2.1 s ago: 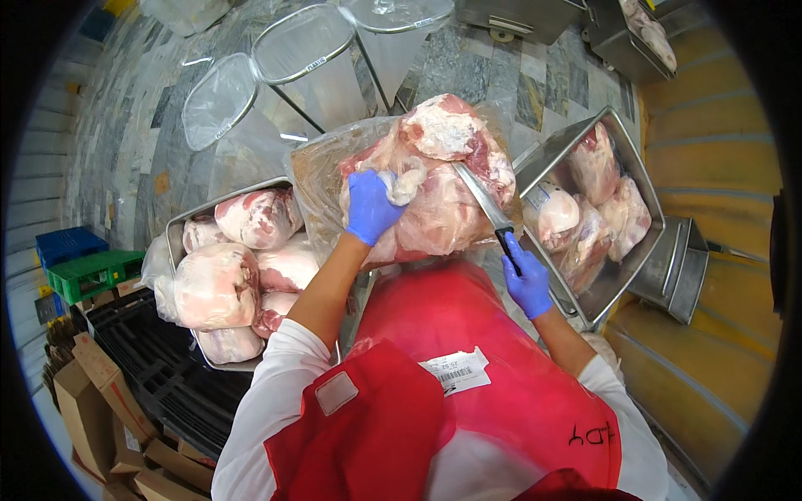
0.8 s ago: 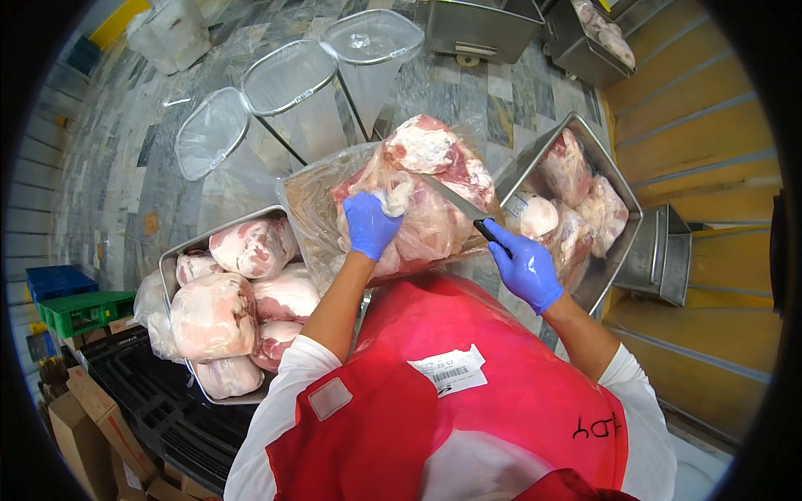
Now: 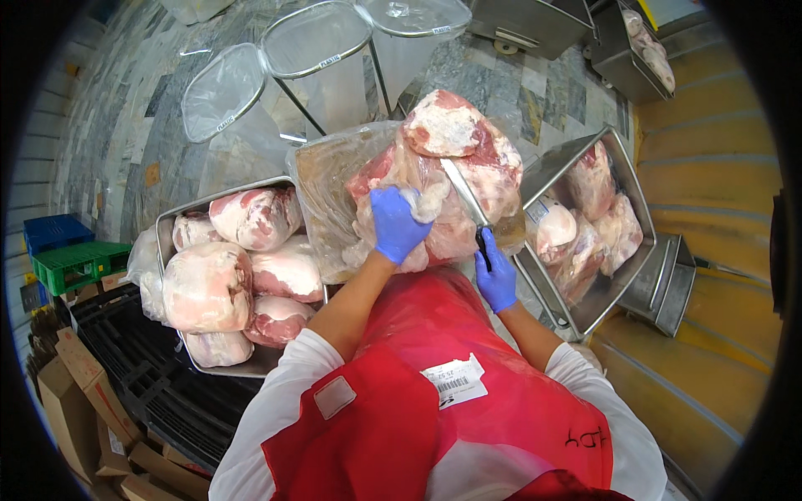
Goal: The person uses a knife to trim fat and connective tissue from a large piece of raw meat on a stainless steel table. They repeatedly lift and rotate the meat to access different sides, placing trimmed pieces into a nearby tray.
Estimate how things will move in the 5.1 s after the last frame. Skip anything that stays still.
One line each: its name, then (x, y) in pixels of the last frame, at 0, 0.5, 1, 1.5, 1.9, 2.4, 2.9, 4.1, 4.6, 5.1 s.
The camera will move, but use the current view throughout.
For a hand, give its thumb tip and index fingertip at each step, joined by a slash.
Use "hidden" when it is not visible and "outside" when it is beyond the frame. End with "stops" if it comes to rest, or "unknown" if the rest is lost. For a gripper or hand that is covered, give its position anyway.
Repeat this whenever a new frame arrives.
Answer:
black-handled knife: (469, 200) (482, 206) (469, 114) (521, 193) (492, 186) (457, 135) (468, 161) (455, 134) (447, 157) (463, 190)
large piece of raw meat: (445, 173) (450, 171) (446, 172) (443, 176) (443, 170) (429, 167) (434, 165) (432, 164) (431, 164) (431, 156)
crumpled clear plastic meat wrap: (424, 209) (438, 197) (442, 202) (411, 204) (402, 198) (422, 196) (403, 210) (408, 203) (385, 221) (388, 222)
left hand: (433, 207)/(417, 201) (443, 194)/(428, 195) (441, 195)/(427, 195) (414, 193)/(402, 189) (404, 192)/(394, 185) (429, 195)/(417, 194) (393, 179)/(389, 172) (393, 165)/(386, 161) (365, 189)/(357, 184) (361, 205)/(353, 198)
right hand: (477, 253)/(486, 228) (497, 254)/(495, 227) (481, 78)/(498, 77) (553, 229)/(553, 206) (518, 226)/(514, 201) (479, 140)/(478, 131) (512, 189)/(502, 167) (486, 145)/(479, 130) (494, 176)/(484, 161) (505, 227)/(490, 199)

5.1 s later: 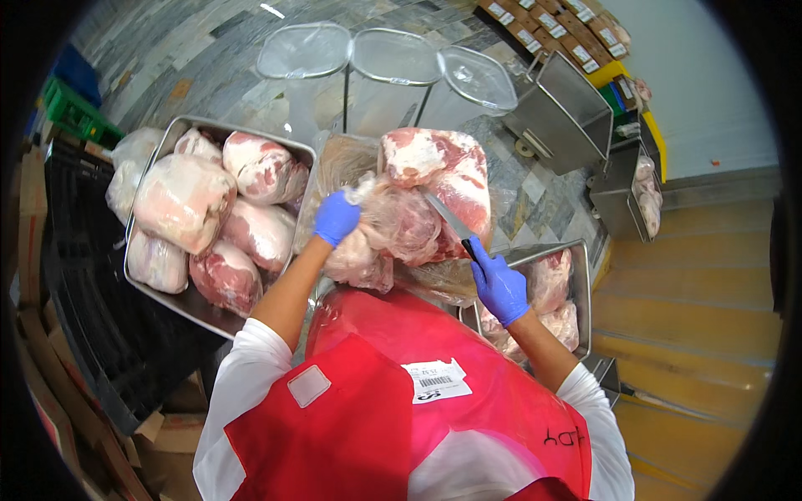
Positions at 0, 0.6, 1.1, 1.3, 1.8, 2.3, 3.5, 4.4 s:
black-handled knife: (452, 222) (433, 171) (455, 159) (471, 203) (437, 191) hidden (452, 172) (460, 207)
crumpled clear plastic meat wrap: (372, 228) (397, 231) (366, 240) (365, 231) (403, 243) (398, 247) (405, 242) (383, 245)
left hand: (359, 203)/(354, 194) (400, 210)/(396, 207) (348, 190)/(345, 189) (347, 184)/(344, 183) (414, 224)/(405, 225) (400, 228)/(395, 227) (443, 222)/(435, 218) (380, 239)/(378, 231)
right hand: (473, 265)/(471, 237) (453, 174)/(454, 168) (465, 166)/(464, 158) (501, 232)/(493, 211) (457, 226)/(452, 209) (425, 151)/(424, 142) (471, 175)/(463, 168) (483, 230)/(475, 221)

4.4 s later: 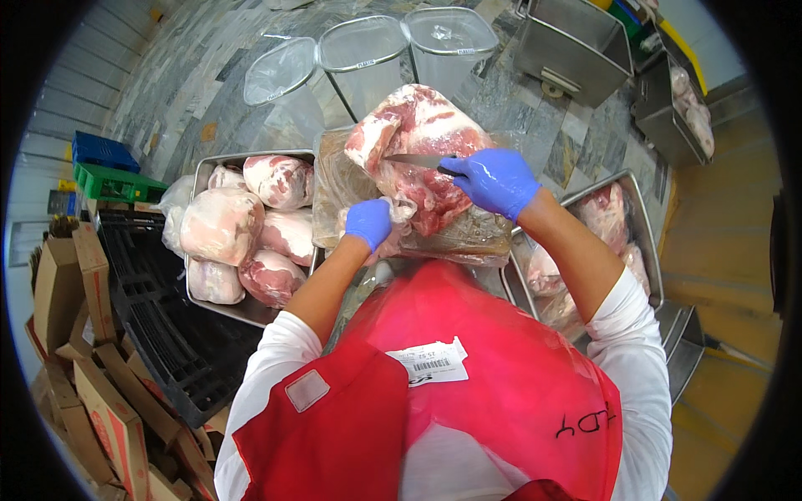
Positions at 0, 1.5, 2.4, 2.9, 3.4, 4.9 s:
black-handled knife: (427, 162) (417, 174) (397, 149) (379, 145) (416, 170) (375, 190)
large piece of raw meat: (420, 153) (417, 150) (405, 158) (402, 154) (413, 152) (397, 145)
crumpled clear plastic meat wrap: (392, 220) (383, 234) (348, 204) (384, 220) (376, 228) (345, 225)
left hand: (386, 215)/(385, 208) (378, 209)/(368, 210) (321, 175)/(331, 170) (375, 198)/(374, 197) (374, 208)/(372, 205) (343, 189)/(343, 190)
right hand: (458, 179)/(451, 171) (445, 210)/(435, 185) (432, 159)/(428, 156) (407, 153)/(399, 147) (446, 206)/(435, 182) (378, 214)/(386, 212)

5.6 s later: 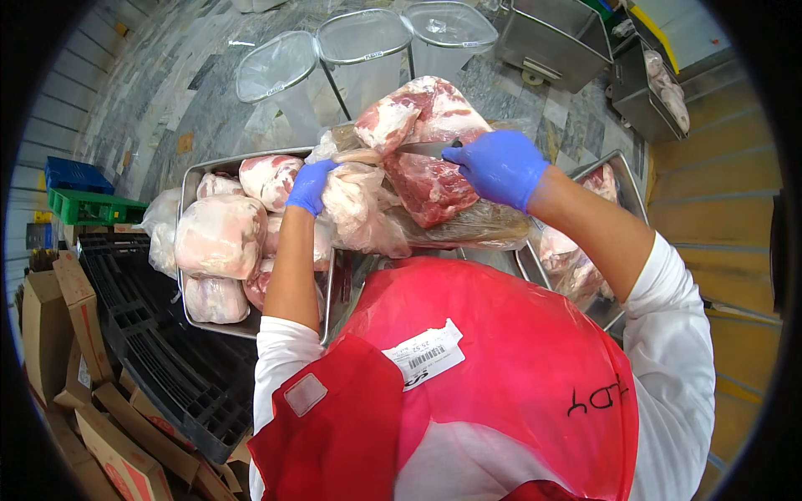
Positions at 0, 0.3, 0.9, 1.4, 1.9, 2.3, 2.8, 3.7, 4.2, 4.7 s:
black-handled knife: (432, 149) (425, 145) (427, 143) (441, 163) (504, 146) (504, 174) (499, 154) (447, 86) (466, 118) (456, 119)
large piece of raw meat: (424, 148) (428, 152) (424, 148) (431, 144) (432, 142) (436, 136) (434, 138) (430, 141) (428, 136) (435, 137)
crumpled clear plastic meat wrap: (357, 207) (360, 208) (403, 219) (407, 221) (387, 173) (384, 139) (375, 165) stops
left hand: (335, 162)/(344, 161) (339, 166)/(346, 163) (400, 200)/(397, 197) (409, 190)/(405, 185) (372, 112)/(377, 113) (415, 145)/(405, 147) (427, 148)/(417, 150) (435, 156)/(428, 151) (430, 155)/(422, 144) (432, 143)/(429, 133)
right hand: (469, 167)/(456, 163) (460, 149)/(455, 148) (464, 158)/(444, 148) (476, 191)/(463, 170) (530, 182)/(521, 158) (534, 209)/(527, 183) (542, 189)/(527, 160) (480, 72)/(463, 63) (513, 139)/(499, 117) (500, 136)/(489, 116)

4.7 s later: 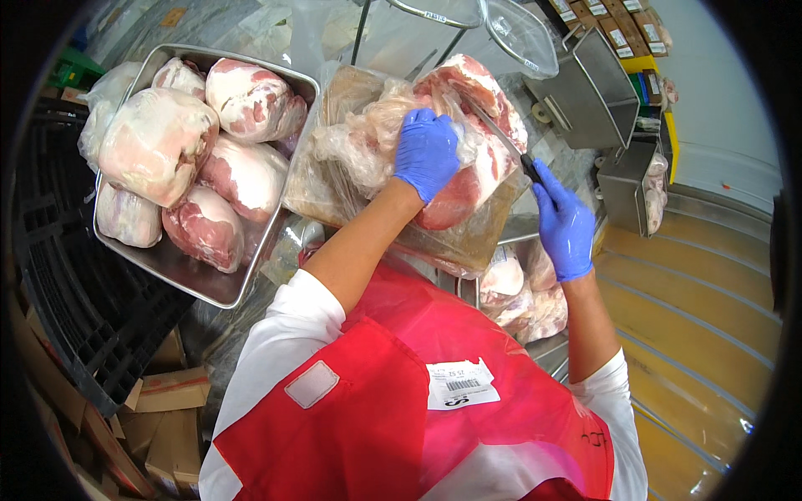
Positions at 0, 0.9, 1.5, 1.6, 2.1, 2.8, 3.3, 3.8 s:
black-handled knife: (505, 142) (491, 90) (492, 63) (492, 62) (496, 64) (493, 94) (514, 123) (491, 92)
large piece of raw meat: (461, 140) (461, 134) (464, 127) stops
left hand: (454, 144)/(456, 132) (454, 155)/(453, 154) (445, 157)/(444, 156) (444, 158)/(443, 156) (442, 164)/(440, 155) (438, 164)/(436, 158) (437, 163)/(437, 154) (438, 169)/(440, 165)
right hand: (539, 187)/(541, 161) (529, 98)/(515, 90) (536, 42)/(516, 39) (536, 39)/(517, 36) (539, 46)/(537, 48) (544, 105)/(534, 94) (552, 159)/(539, 130) (537, 114)/(521, 101)

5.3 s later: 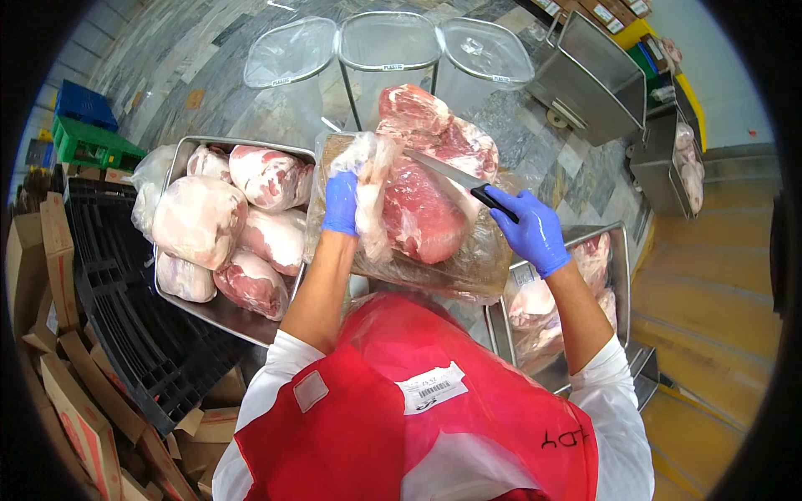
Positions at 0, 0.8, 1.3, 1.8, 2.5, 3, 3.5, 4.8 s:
black-handled knife: (455, 174) (440, 137) (433, 170) (427, 184) (468, 193) (455, 153) (492, 227) (488, 235)
large piece of raw meat: (430, 172) (423, 178) (438, 169) (424, 170) (406, 173) (416, 178) (416, 173) (411, 182)
crumpled clear plastic meat wrap: (368, 184) (360, 187) (389, 205) (383, 204) (356, 185) (315, 212) (219, 111) hidden
left hand: (371, 162)/(368, 146) (363, 160)/(372, 152) (389, 199)/(391, 189) (380, 187)/(386, 176) (359, 135)/(361, 129) (272, 176)/(284, 177) (182, 55)/(204, 46) (421, 177)/(421, 132)
right hand: (496, 214)/(492, 191) (466, 143)/(462, 138) (460, 206)/(458, 183) (440, 229)/(444, 204) (491, 237)/(490, 210) (490, 179)/(483, 168) (506, 282)/(517, 257) (494, 280)/(505, 262)

